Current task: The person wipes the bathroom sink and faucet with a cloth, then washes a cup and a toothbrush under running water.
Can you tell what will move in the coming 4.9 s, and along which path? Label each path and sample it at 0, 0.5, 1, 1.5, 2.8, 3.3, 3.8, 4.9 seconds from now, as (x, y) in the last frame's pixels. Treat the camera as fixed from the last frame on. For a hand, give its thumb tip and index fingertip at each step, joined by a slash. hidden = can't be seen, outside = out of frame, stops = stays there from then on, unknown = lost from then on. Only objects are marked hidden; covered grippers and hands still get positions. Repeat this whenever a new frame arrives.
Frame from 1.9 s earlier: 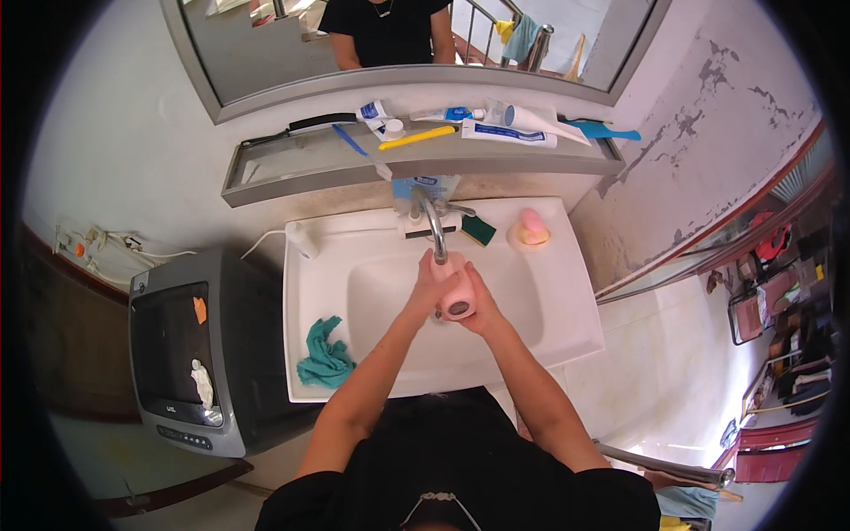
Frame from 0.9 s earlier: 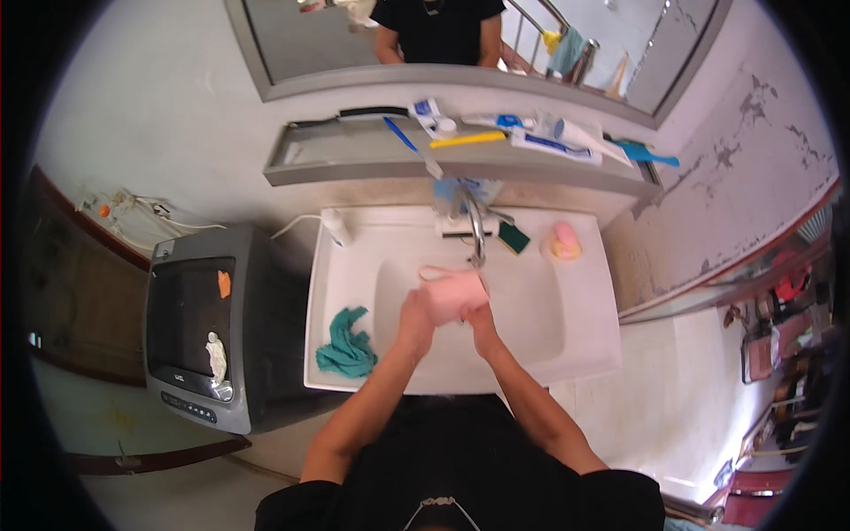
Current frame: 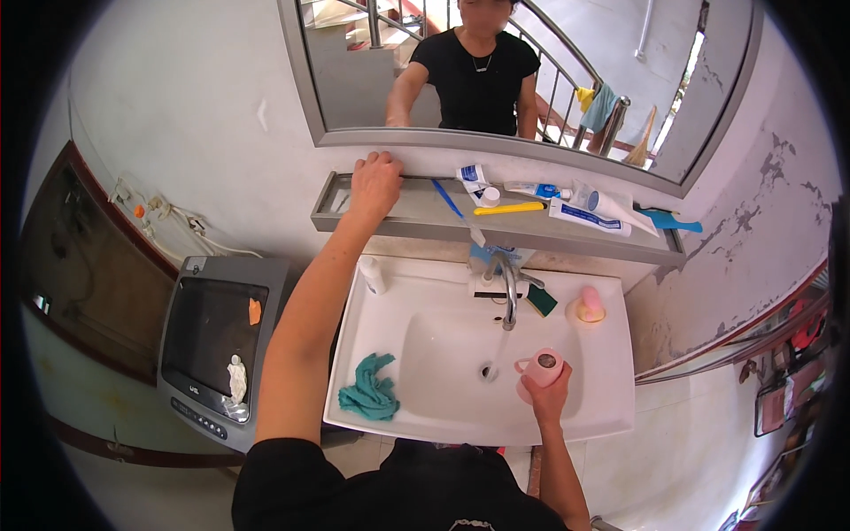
pink cup: (542, 374) (538, 377) (504, 397) (508, 394) (516, 392) (502, 391) (516, 381) (514, 377)
long black brush: (392, 175) (414, 226) (481, 375) (478, 387) (473, 376) (473, 376) (480, 376) (499, 357)
left hand: (396, 177)/(395, 169) (410, 252)/(410, 226) (493, 382)/(510, 360) (491, 391)/(508, 374) (484, 372)/(490, 367) (485, 375)/(495, 372) (494, 369)/(500, 366) (500, 357)/(501, 357)
right hand: (526, 377)/(558, 360) (536, 376)/(554, 357) (500, 388)/(513, 372) (497, 391)/(516, 369) (525, 380)/(511, 376) (522, 365)/(502, 365) (529, 359)/(510, 356) (531, 359)/(514, 357)

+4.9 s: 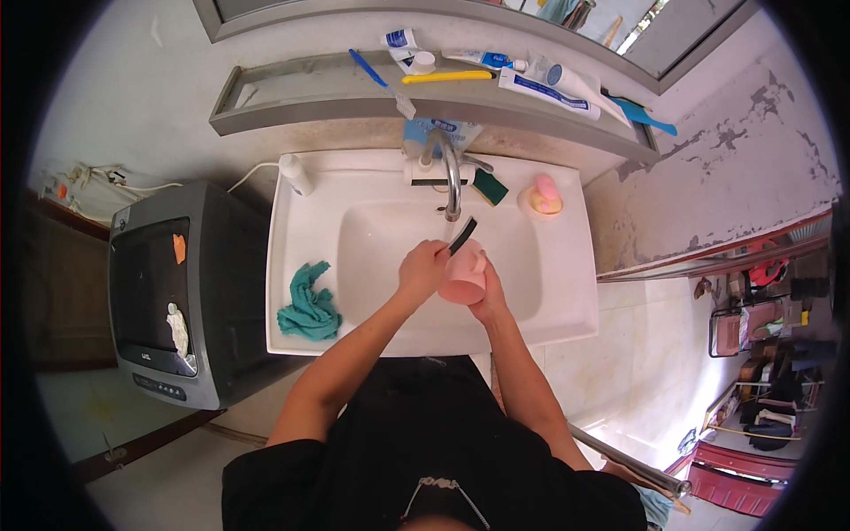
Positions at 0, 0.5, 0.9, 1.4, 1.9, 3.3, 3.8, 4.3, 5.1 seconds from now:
pink cup: (464, 275) (460, 275) (450, 274) (448, 274) (452, 262) (465, 255) (462, 259) (461, 263) (438, 262)
long black brush: (445, 254) (423, 276) (420, 254) (423, 253) (423, 266) (423, 278) (420, 280) (414, 275) (409, 273)
left hand: (446, 254)/(447, 253) (437, 265)/(435, 269) (437, 247)/(435, 247) (444, 241)/(428, 246) (451, 239)/(448, 247) (436, 263)/(434, 261) (436, 273)/(442, 266) (430, 265)/(431, 262) (436, 243)/(436, 258)
right hand: (481, 254)/(462, 252) (474, 260)/(460, 255) (470, 258)/(462, 249) (470, 253)/(454, 250) (477, 260)/(467, 245) (489, 254)/(478, 242) (486, 257)/(478, 244) (484, 258)/(469, 246) (459, 254)/(457, 240)

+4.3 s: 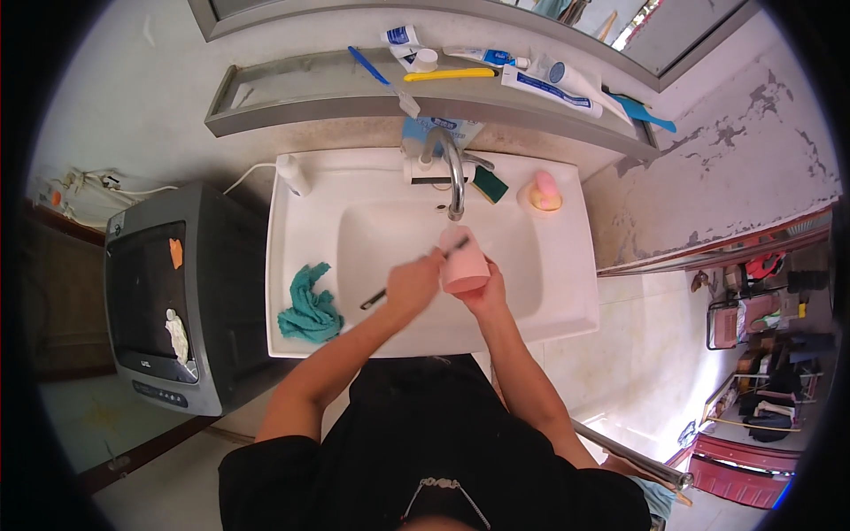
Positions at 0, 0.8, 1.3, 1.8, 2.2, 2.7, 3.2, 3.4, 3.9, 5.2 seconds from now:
pink cup: (464, 262) (440, 261) (441, 269) (429, 258) (447, 256) (459, 256) (463, 251) (433, 249) (417, 247) (368, 251)
long black brush: (416, 273) (411, 272) (383, 257) (270, 68) (287, 66) (269, 70) stops
left hand: (433, 264)/(434, 261) (438, 242)/(437, 257) (385, 251)/(383, 247) (282, 62)/(286, 63) (318, 76)/(322, 69) (464, 262)/(448, 245) (444, 232)/(445, 238) (423, 238)/(435, 250) (397, 237)/(426, 243) (358, 268)/(362, 234)
right hand: (486, 255)/(471, 244) (462, 253)/(459, 238) (428, 260)/(440, 227) (415, 257)/(428, 226) (449, 237)/(444, 228) (481, 249)/(450, 251) (479, 258)/(467, 251) (463, 247)/(457, 241) (427, 247)/(438, 230) (475, 191)/(476, 173)

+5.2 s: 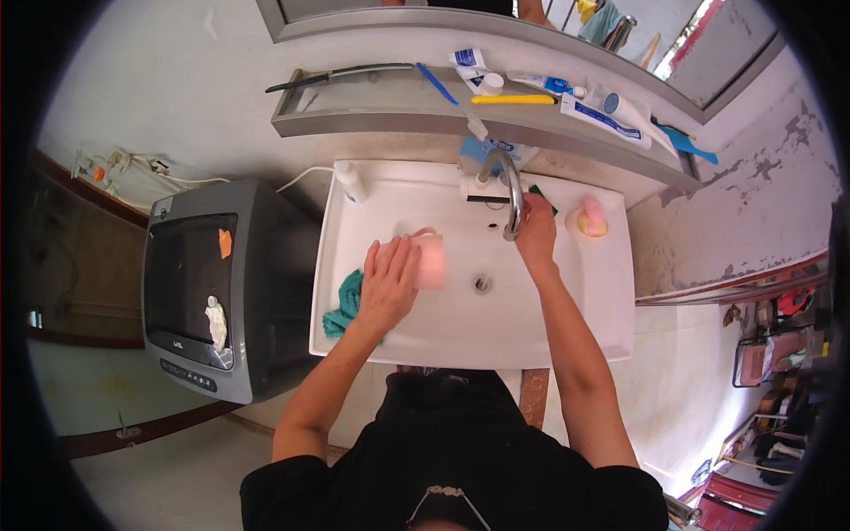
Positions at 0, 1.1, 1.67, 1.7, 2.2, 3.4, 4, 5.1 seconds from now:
pink cup: (424, 262) (369, 91) (343, 60) stops
blue toothbrush with white head: (453, 101) (453, 101) (453, 101) (453, 101) (450, 105) (306, 36) stops
teal cloth: (345, 305) (345, 305) (345, 305) (345, 305) (345, 305) (345, 305) (378, 262) (365, 316)
crumpled white tissue: (215, 323) (215, 323) (215, 323) (215, 323) (215, 323) (215, 323) (215, 323) (261, 311)
chrome faucet handle: (526, 196) (493, 176) stops
left hand: (411, 277)/(420, 245) (386, 144)/(347, 86) (351, 87)/(318, 57) (351, 90)/(316, 59) (452, 139)/(462, 110) (364, 272)/(357, 257) (397, 275)/(387, 263) (250, 315)/(247, 306)
right hand: (527, 212)/(529, 194) (459, 305)/(457, 296) (444, 262)/(439, 251) (453, 247)/(449, 236) (482, 143)/(493, 133) (477, 301)/(480, 290) (425, 299)/(418, 274) (269, 306)/(263, 297)

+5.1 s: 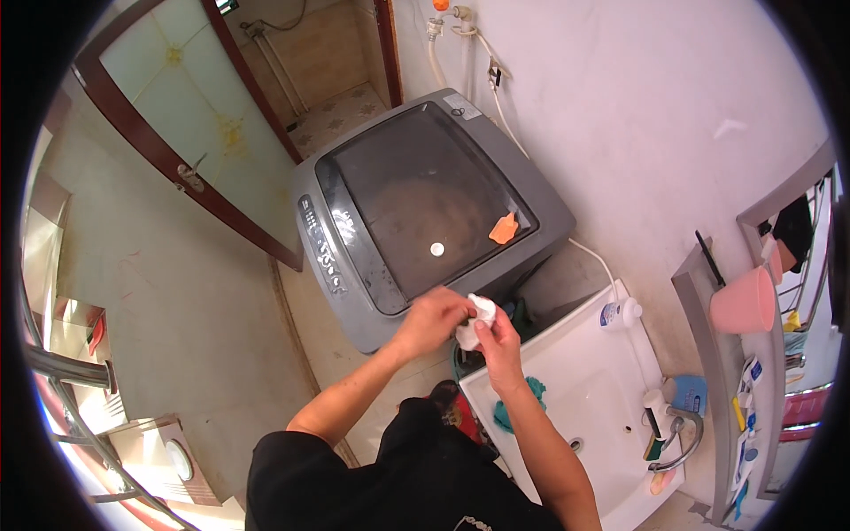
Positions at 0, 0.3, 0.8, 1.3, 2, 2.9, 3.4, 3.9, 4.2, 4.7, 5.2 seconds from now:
teal cloth: (519, 405) (519, 405) (519, 405) (519, 405) (519, 405) (519, 405) (519, 405) (519, 405) (519, 405) (535, 439) (635, 508)
crumpled white tissue: (475, 321) (476, 345) (506, 367) (584, 408) (616, 480) outside outside outside outside outside outside
small white cap: (437, 250) (492, 259) (610, 282) (699, 273) (702, 273) hidden hidden hidden hidden hidden hidden
left hand: (456, 304)/(460, 294) (437, 254)/(442, 242) (602, 282)/(606, 272) (696, 279)/(700, 268) (579, 456)/(600, 451) outside outside outside (578, 514)/(577, 508) (519, 433)/(527, 422) (614, 508)/(626, 501)
right hand: (481, 322)/(480, 304) (485, 337)/(479, 330) (489, 359)/(486, 356) (574, 391)/(574, 377) (586, 454)/(584, 447) outside outside outside outside outside outside

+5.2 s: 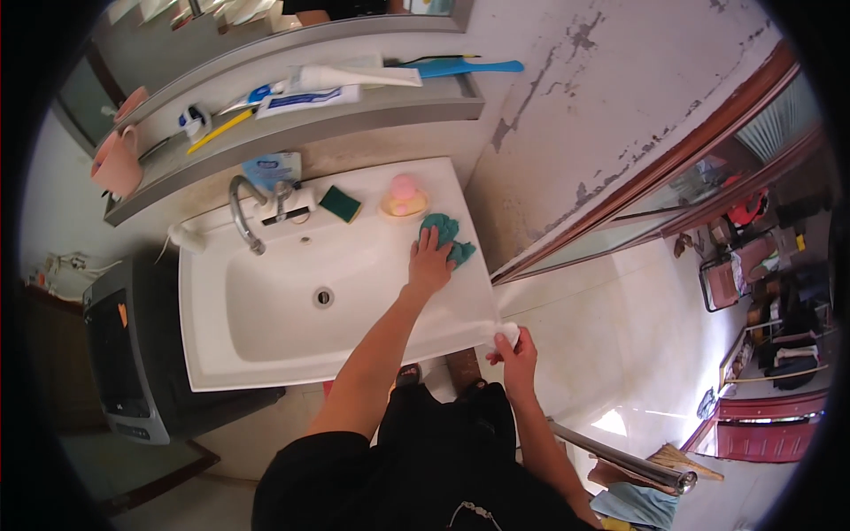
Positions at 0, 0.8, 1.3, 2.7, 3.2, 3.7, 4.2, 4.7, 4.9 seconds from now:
teal cloth: (445, 238) (670, 373) (679, 340) (704, 219) (699, 169) (684, 127) (665, 95) (662, 83) (657, 70)
crumpled white tissue: (506, 336) (684, 347) (701, 336) (692, 210) (683, 161) (671, 116) (656, 91) (656, 84) (650, 73)
left hand: (449, 260)/(447, 243) (654, 336)/(660, 349) (669, 334)/(671, 335) (690, 209)/(689, 210) (685, 157)/(680, 158) (668, 115)/(668, 118) (653, 90)/(652, 91) (656, 82)/(654, 84) (651, 70)/(648, 70)
right hand: (500, 336)/(501, 334) (687, 349)/(682, 335) (701, 333)/(699, 334) (693, 210)/(692, 208) (685, 162)/(681, 160) (676, 117)/(672, 116) (662, 94)/(659, 94) (659, 85)/(657, 85) (653, 74)/(651, 74)

